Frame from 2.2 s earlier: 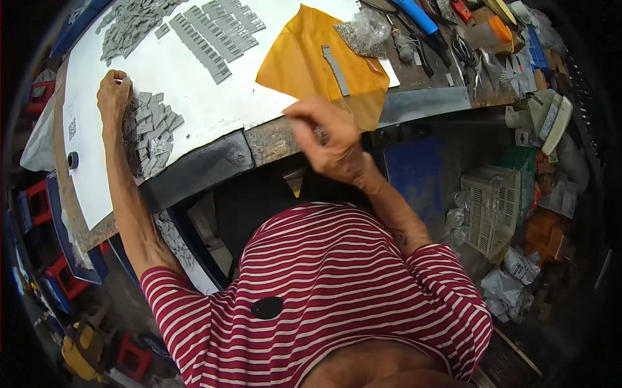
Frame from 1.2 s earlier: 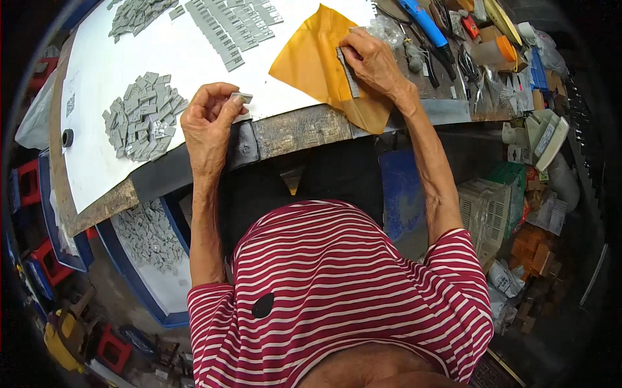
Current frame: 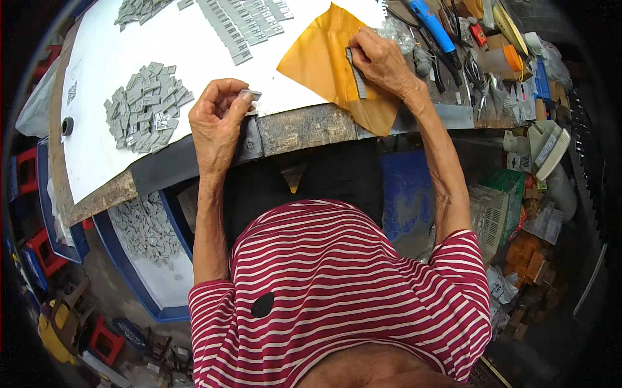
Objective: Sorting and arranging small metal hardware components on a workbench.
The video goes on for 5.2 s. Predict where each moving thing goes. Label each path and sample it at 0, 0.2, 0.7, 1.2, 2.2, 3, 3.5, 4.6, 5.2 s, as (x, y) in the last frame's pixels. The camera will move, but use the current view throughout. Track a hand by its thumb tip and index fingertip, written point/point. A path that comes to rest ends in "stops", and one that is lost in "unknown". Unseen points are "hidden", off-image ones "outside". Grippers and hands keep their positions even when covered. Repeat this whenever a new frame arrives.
tiny metal clip: hidden hidden hidden hidden hidden hidden (347, 53) (276, 81) (272, 86)
right hand: (358, 46)/(359, 44) (357, 49)/(359, 45) (356, 47)/(360, 44) (357, 47)/(361, 45) (361, 49)/(358, 43) (356, 46)/(356, 42) (356, 52)/(351, 52) (283, 84)/(276, 77) (279, 85)/(271, 82)

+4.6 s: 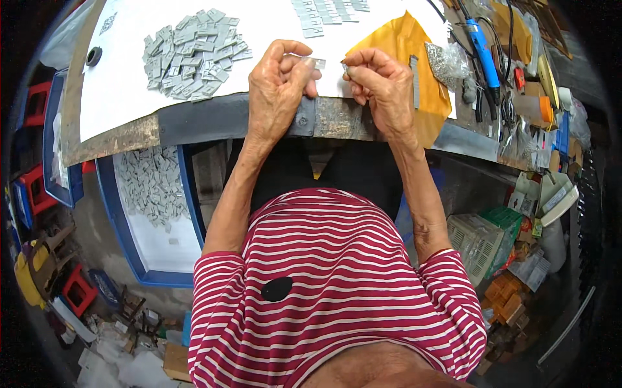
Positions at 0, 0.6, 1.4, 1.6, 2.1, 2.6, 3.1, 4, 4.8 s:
tiny metal clip: (345, 66) (342, 70) (338, 70) (338, 68) (338, 71) (332, 68) (326, 72) (349, 62) (330, 67)
right hand: (352, 71)/(345, 62) (349, 71)/(340, 65) (346, 68)/(337, 64) (346, 70)/(339, 64) (346, 74)/(339, 68) (341, 71)/(331, 64) (330, 75)/(329, 73) (350, 65)/(350, 64) (336, 63)/(337, 68)

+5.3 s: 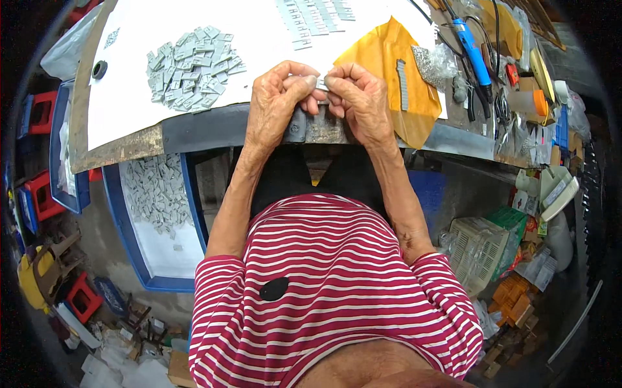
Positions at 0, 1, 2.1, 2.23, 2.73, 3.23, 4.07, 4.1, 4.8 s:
small gray rectangular piece: (322, 83) (323, 84) outside stops
left hand: (312, 78)/(318, 76) (323, 90)/(324, 76) outside outside outside outside outside outside (205, 33)/(204, 26)
right hand: (331, 78)/(329, 80) (336, 79)/(335, 81) (318, 91)/(316, 90) stops

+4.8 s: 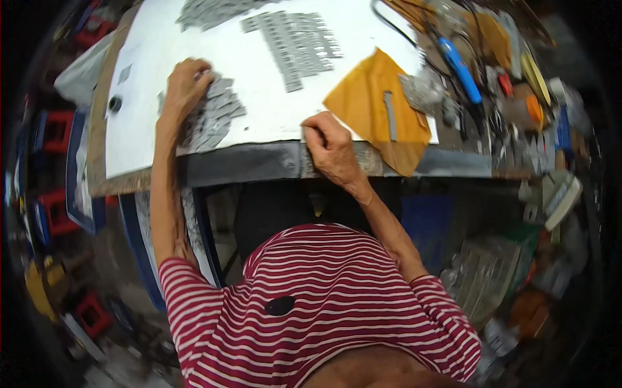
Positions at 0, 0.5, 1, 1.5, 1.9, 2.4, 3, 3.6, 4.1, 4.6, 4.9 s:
small gray rectangular piece: hidden (193, 78) (205, 78) (267, 117) (311, 129) hidden hidden hidden hidden hidden hidden
left hand: (210, 75)/(209, 68) (205, 77)/(201, 71) (202, 83)/(196, 84) (262, 117)/(258, 111) (307, 126)/(315, 122) (342, 107)/(347, 110) (334, 103)/(333, 109) (341, 106)/(336, 115) (342, 102)/(331, 109) (340, 115)/(338, 117) (333, 114)/(333, 109)
right hand: (311, 129)/(309, 127) (367, 115)/(364, 110) (396, 92)/(396, 88) (394, 90)/(398, 88) (400, 91)/(402, 91) (357, 111)/(358, 107) (349, 109)/(347, 108) (354, 108)/(353, 116) (360, 106)/(359, 115) (350, 113)/(351, 121) (353, 110)/(347, 118)

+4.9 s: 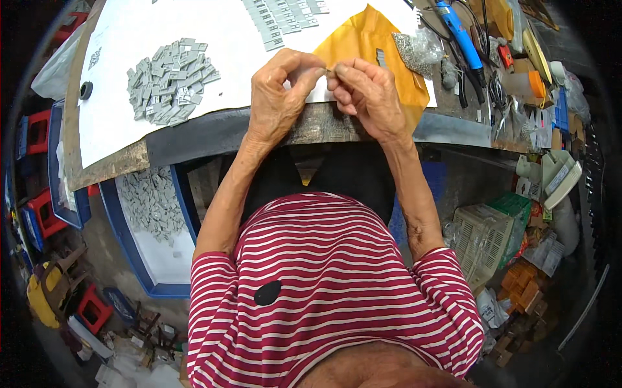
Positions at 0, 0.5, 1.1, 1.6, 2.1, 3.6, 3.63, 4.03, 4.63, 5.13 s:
small gray rectangular piece: hidden (290, 101) (288, 101) (290, 102) (318, 93) (312, 87) (312, 86) (313, 87) (316, 94) (317, 96)
tiny metal clip: (328, 70) (328, 81) (326, 85) (328, 88) (326, 92) (323, 88) (323, 88) (323, 89) (322, 94) (322, 95)
left hand: (319, 72)/(318, 67) (318, 85)/(322, 78) (316, 91)/(317, 84) (316, 93)/(318, 84) (310, 88)/(315, 82) (307, 86)/(304, 81) (307, 86)/(304, 81) (311, 89)/(310, 81) (311, 93)/(312, 86) (311, 95)/(312, 88)
right hand: (342, 67)/(335, 76) (341, 75)/(339, 85) (338, 81)/(336, 90) (338, 83)/(336, 93) (335, 90)/(334, 97) (329, 91)/(330, 98) (329, 91)/(330, 98) (332, 89)/(329, 94) (329, 93)/(328, 98) (329, 92)/(324, 91)

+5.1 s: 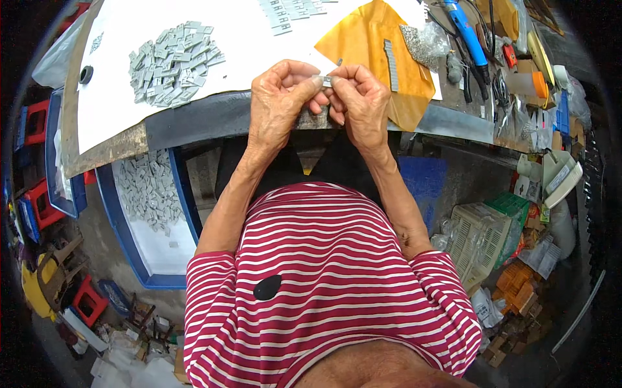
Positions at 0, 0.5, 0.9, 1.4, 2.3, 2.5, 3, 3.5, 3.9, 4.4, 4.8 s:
small gray rectangular piece: (324, 81) (319, 76) (314, 72) (281, 55) outside outside outside outside hidden hidden hidden
tiny metal clip: (328, 81) (325, 75) (320, 72) (287, 53) outside outside outside outside hidden hidden hidden
left hand: (318, 80)/(319, 73) (315, 83)/(313, 70) (308, 80)/(306, 67) (289, 57)/(285, 45) outside outside outside outside outside (261, 33)/(266, 27) (289, 58)/(293, 51)
right hand: (335, 78)/(331, 77) (334, 72)/(329, 71) (331, 66)/(321, 67) (330, 66)/(323, 67) (313, 87)/(311, 81) (312, 88)/(311, 82) (311, 88)/(310, 82) (312, 87)/(310, 82) (312, 87)/(311, 81) (357, 61)/(356, 56) (342, 62)/(345, 58)

